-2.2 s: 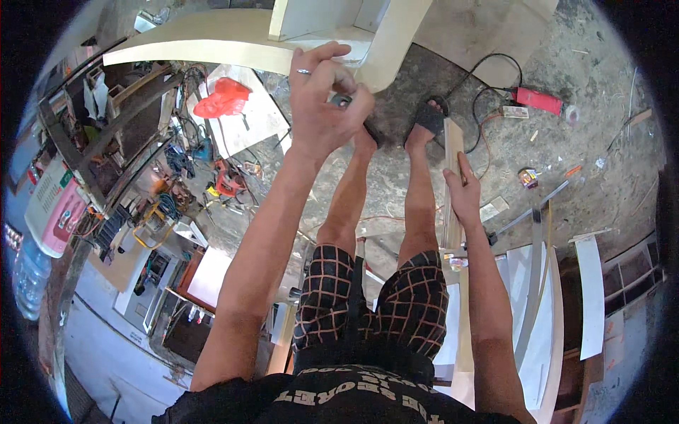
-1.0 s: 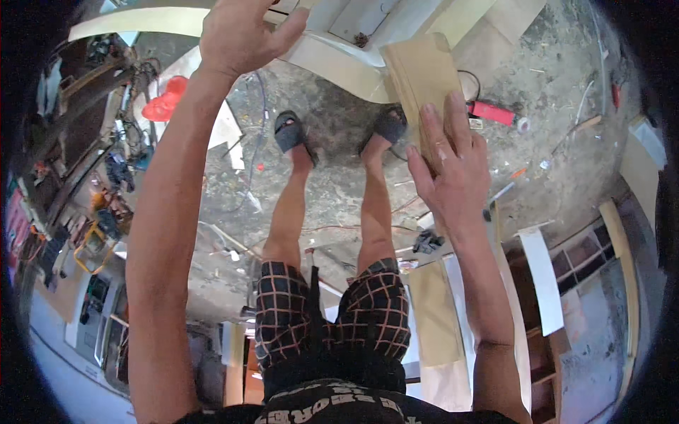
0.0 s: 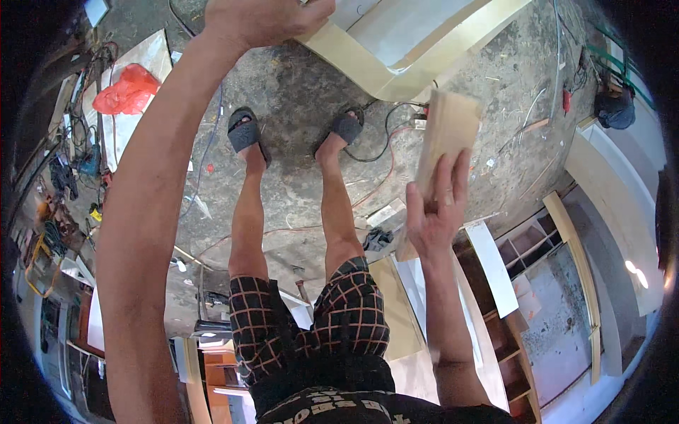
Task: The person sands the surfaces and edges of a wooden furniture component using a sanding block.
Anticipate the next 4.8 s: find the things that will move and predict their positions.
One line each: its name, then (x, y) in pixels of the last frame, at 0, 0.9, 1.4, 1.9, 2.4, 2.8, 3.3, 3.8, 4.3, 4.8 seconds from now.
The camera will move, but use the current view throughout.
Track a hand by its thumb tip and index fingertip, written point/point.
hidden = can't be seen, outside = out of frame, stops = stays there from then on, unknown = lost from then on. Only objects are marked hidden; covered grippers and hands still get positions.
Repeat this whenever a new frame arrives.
wooden sanding block: (441, 164) (399, 209) (403, 210) (404, 210) (404, 209) (404, 207) (402, 201) (403, 201) (405, 202) (395, 199)
left hand: outside (390, 79)/(381, 63) (401, 69)/(379, 55) (440, 47)/(449, 1) (417, 65)/outside (359, 96)/(391, 3) (360, 90)/(387, 32) (361, 87)/(382, 34) (354, 101)/(390, 31) (349, 101)/(366, 96)
right hand: (409, 178)/(437, 145) (379, 225)/(399, 193) (388, 222)/(405, 192) (393, 216)/(410, 189) (397, 209)/(413, 187) (395, 209)/(413, 187) (395, 201)/(410, 180) unknown

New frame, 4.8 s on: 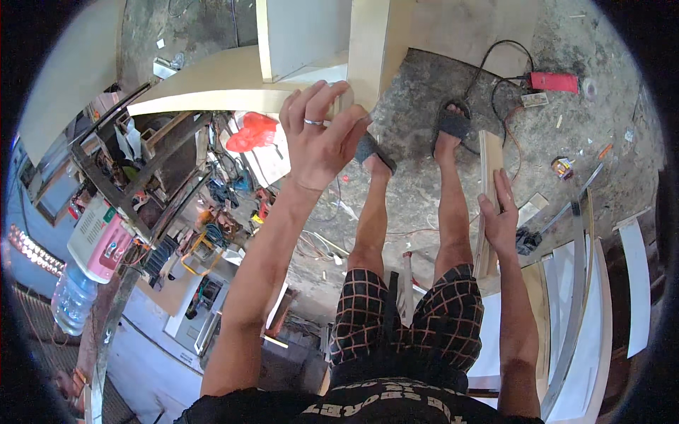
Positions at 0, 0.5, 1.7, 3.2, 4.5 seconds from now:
wooden sanding block: (489, 199) (498, 199) (514, 173) (248, 88) (214, 86)
left hand: (359, 121)/(359, 116) (375, 134)/(373, 102) (303, 134)/(280, 84) (155, 103)/(139, 106) (165, 119)/(157, 96)
right hand: (484, 198)/(496, 172) (491, 197)/(504, 171) (496, 195)/(516, 140) (250, 104)/(242, 77) (212, 84)/(229, 46)

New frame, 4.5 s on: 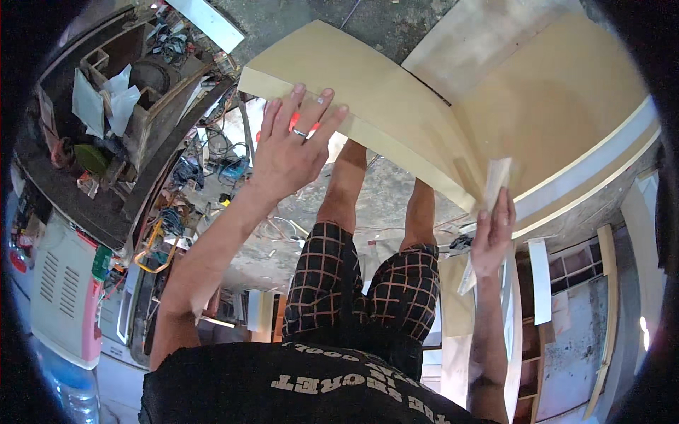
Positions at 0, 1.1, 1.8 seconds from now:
wooden sanding block: (489, 217) (486, 278) (478, 207)
left hand: (319, 141)/(342, 108) (313, 103)/(306, 84) (534, 118)/(526, 102)
right hand: (485, 211)/(502, 189) (479, 266)/(500, 263) (490, 196)/(496, 192)

